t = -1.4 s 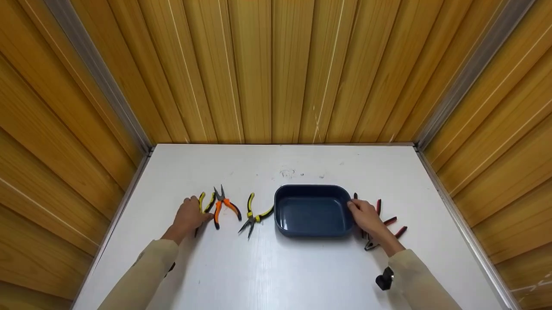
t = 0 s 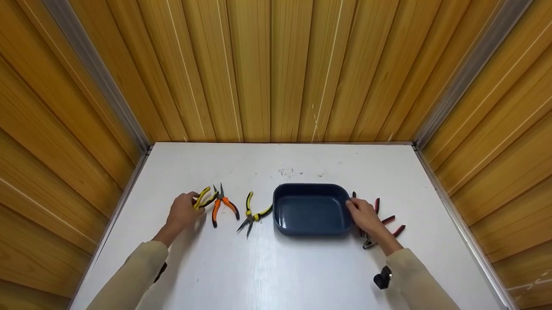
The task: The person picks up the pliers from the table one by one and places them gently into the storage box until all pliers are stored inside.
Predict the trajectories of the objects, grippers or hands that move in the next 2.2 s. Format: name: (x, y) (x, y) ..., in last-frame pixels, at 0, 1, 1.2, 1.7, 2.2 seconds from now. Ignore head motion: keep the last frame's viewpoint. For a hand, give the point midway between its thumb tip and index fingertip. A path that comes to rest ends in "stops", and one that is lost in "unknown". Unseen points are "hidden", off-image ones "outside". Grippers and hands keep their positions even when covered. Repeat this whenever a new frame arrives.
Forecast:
yellow and black long-nose pliers: (202, 201) (229, 194) (237, 193) (248, 192) (261, 191)
left hand: (206, 206) (235, 197) (243, 197) (255, 196) (267, 196)

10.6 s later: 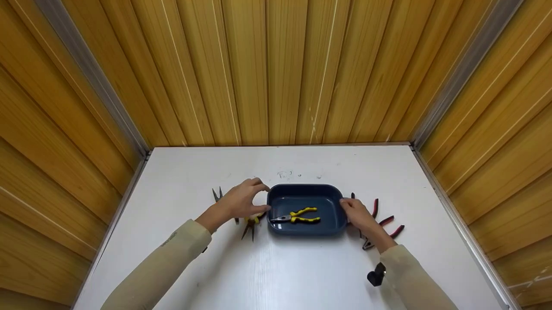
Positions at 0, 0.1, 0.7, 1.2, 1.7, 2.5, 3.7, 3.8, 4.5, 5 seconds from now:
orange and black long-nose pliers: (219, 200) (219, 200) (219, 200) (219, 200) (221, 207) (221, 211) (222, 217) (222, 217) (220, 212) (229, 211)
left hand: (275, 203) (269, 203) (245, 208) (233, 209) (223, 211) (227, 213) (227, 220) (227, 220) (226, 217) (235, 214)

